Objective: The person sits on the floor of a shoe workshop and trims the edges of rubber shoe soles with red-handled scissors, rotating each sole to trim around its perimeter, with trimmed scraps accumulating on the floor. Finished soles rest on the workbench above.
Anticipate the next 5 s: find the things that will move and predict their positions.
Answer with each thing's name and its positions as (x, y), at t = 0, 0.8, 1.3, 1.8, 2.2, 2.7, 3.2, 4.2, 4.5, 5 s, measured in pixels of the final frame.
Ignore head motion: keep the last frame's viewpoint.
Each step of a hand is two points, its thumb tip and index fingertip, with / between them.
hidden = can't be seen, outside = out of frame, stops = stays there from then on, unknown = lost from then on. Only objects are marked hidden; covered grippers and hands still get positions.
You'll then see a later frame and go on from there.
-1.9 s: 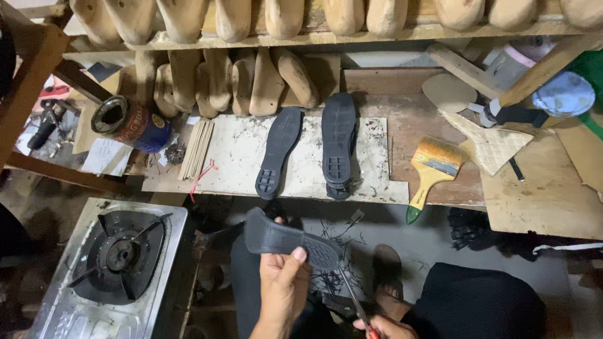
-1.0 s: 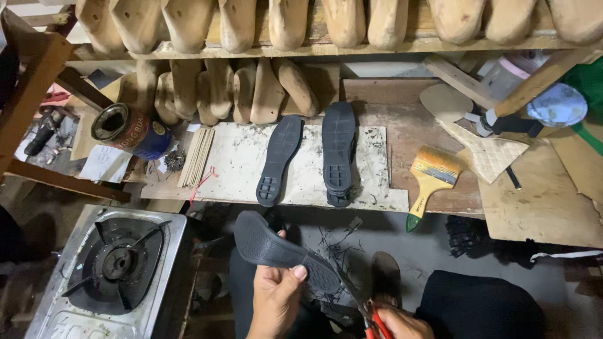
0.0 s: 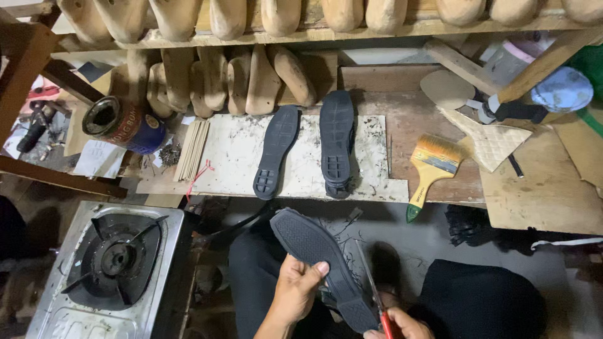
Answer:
red-handled scissors: (379, 304) (365, 313) (375, 319) (383, 319) (376, 313) (380, 321) (368, 308) (391, 325) (396, 326) (401, 323)
black rubber shoe sole: (325, 266) (328, 276) (329, 282) (338, 284) (342, 286) (335, 281) (338, 288) (336, 293) stops
left hand: (324, 265)/(318, 241) (333, 282)/(331, 259) (332, 291)/(334, 280) (336, 291)/(340, 267) (337, 282)/(338, 258) (326, 273)/(330, 260) (330, 283)/(335, 273) (331, 294)/(337, 287) (333, 294)/(339, 288) (335, 294)/(343, 287)
right hand: (366, 331)/(376, 309) outside/(367, 304) outside/(379, 319) outside/(384, 314) (367, 332)/(376, 310) outside/(381, 324) (362, 335)/(368, 300) outside/(397, 325) outside/(402, 326) outside/(407, 319)

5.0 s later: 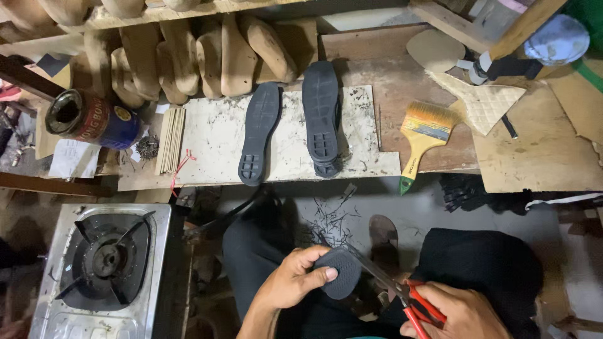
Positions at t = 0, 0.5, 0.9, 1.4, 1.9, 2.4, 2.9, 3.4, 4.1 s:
red-handled scissors: (400, 293) (404, 287) (397, 295) (400, 256) (406, 252) (373, 271) (364, 270) (372, 277) (377, 282)
black rubber shoe sole: (339, 272) (339, 272) (337, 276) (369, 280) (352, 250) (289, 231) (294, 240) (292, 243) (293, 245)
left hand: (334, 273)/(341, 265) (334, 272)/(344, 263) (330, 276)/(339, 269) (350, 283)/(352, 253) (337, 268)/(359, 254) (301, 241)/(302, 224) (303, 250)/(304, 231) (305, 251)/(308, 239) (306, 254)/(308, 240)
right hand: (409, 329)/(407, 289) (406, 327)/(407, 292) (399, 329)/(403, 300) (387, 285)/(394, 273) (373, 273)/(381, 260) (367, 301)/(376, 264) (356, 302)/(367, 267) (365, 306)/(375, 262) (367, 306)/(382, 262)

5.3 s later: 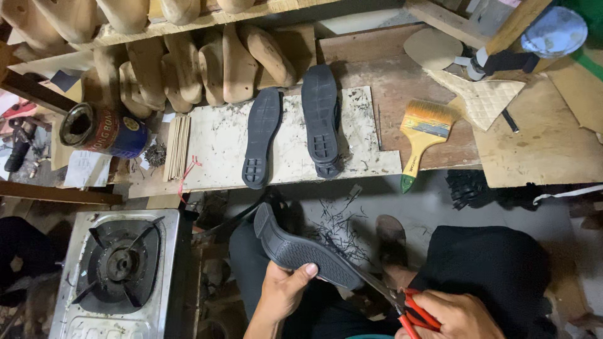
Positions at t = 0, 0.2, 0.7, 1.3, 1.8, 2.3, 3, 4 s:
red-handled scissors: (398, 302) (398, 302) (395, 299) (394, 299) (383, 276) (398, 290) (393, 268) (403, 274)
black rubber shoe sole: (301, 253) (300, 252) (315, 261) (340, 262) (349, 266) (339, 266) (317, 276) (325, 294)
left hand: (314, 266)/(314, 249) (314, 267)/(315, 249) (326, 279)/(330, 263) (313, 245)/(316, 230) (335, 258)/(336, 244) (328, 267)/(333, 251) (289, 225)/(327, 215) (312, 248)/(348, 268)
right hand: (403, 337)/(405, 306) (402, 334)/(403, 302) (397, 332)/(400, 302) (395, 318)/(398, 308) (374, 306)/(387, 260) (404, 325)/(406, 290) (389, 292)/(403, 255) (411, 304)/(409, 288)

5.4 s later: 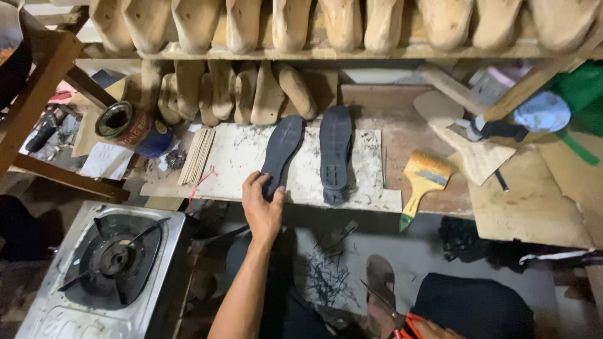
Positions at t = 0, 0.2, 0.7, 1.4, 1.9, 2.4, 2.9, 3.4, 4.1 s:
red-handled scissors: (398, 319) (397, 314) (394, 311) (395, 315) (396, 313) (388, 315) (379, 319) (377, 334) (370, 332)
black rubber shoe sole: (334, 148) (334, 148) (334, 148) (329, 145) (324, 145) (319, 217) (319, 237) (312, 242) (303, 244)
left hand: (282, 184)/(265, 171) (278, 187)/(264, 174) (299, 189)/(278, 171) (320, 171)/(308, 158) (316, 166)/(313, 153) (328, 239)/(323, 215) (327, 255)/(320, 228) (313, 256)/(316, 236) (306, 259)/(303, 234)
right hand: (392, 335)/(392, 306) (385, 318)/(389, 290) (381, 311)/(387, 286) (385, 314)/(392, 293) (384, 312)/(401, 292) (370, 331)/(370, 294) outside/(383, 311) outside/(381, 338) outside/(373, 336)

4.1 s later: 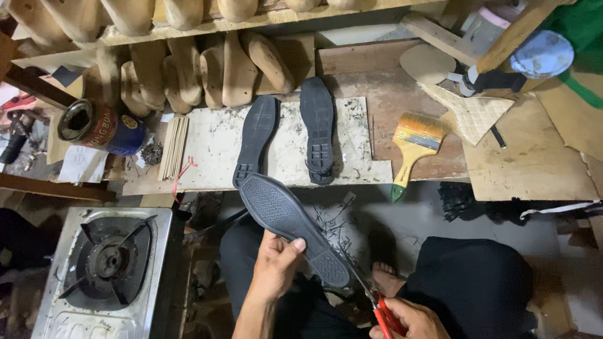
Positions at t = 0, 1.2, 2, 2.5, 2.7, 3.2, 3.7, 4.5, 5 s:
red-handled scissors: (374, 300) (370, 301) (377, 302) (370, 300) (375, 316) (370, 297) stops
black rubber shoe sole: (294, 228) (322, 251) (306, 241) (325, 260) (301, 248) (330, 260) (322, 257) (324, 261) (331, 262)
left hand: (300, 242)/(295, 216) (329, 263)/(325, 235) (301, 245)/(293, 221) (317, 260)/(311, 231) (298, 249)/(289, 224) (326, 265)/(321, 232) (321, 261)/(318, 230) (322, 258)/(318, 231) (328, 266)/(325, 234)
right hand: (378, 329)/(378, 303) (366, 327)/(366, 295) (377, 330)/(376, 308) (370, 324)/(374, 301) outside/(375, 316) (363, 323)/(374, 290) (362, 328)/(378, 284) (361, 326)/(377, 287) (362, 322)/(377, 284)

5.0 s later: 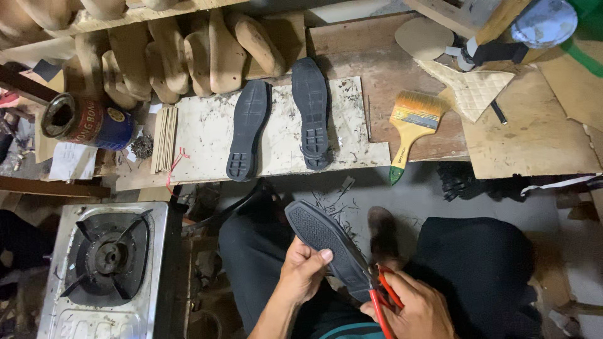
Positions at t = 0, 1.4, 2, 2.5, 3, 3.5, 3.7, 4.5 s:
red-handled scissors: (373, 281) (375, 282) (377, 285) (368, 270) (383, 283) (385, 282) (389, 286) (395, 287)
black rubber shoe sole: (332, 248) (331, 258) (331, 261) (334, 259) (328, 267) (331, 271) stops
left hand: (329, 252)/(324, 220) (330, 265)/(328, 231) (324, 262)/(325, 230) (331, 262)/(332, 240) (323, 270)/(329, 249) (326, 274)/(332, 255) (324, 277)/(332, 258) (325, 279)/(335, 260)
right hand: (364, 304)/(378, 267) (370, 311)/(378, 276) (373, 310)/(380, 281) (364, 299)/(373, 270) (381, 314)/(382, 268) (385, 317)/(384, 275) (387, 324)/(390, 282) (403, 327)/(402, 287)

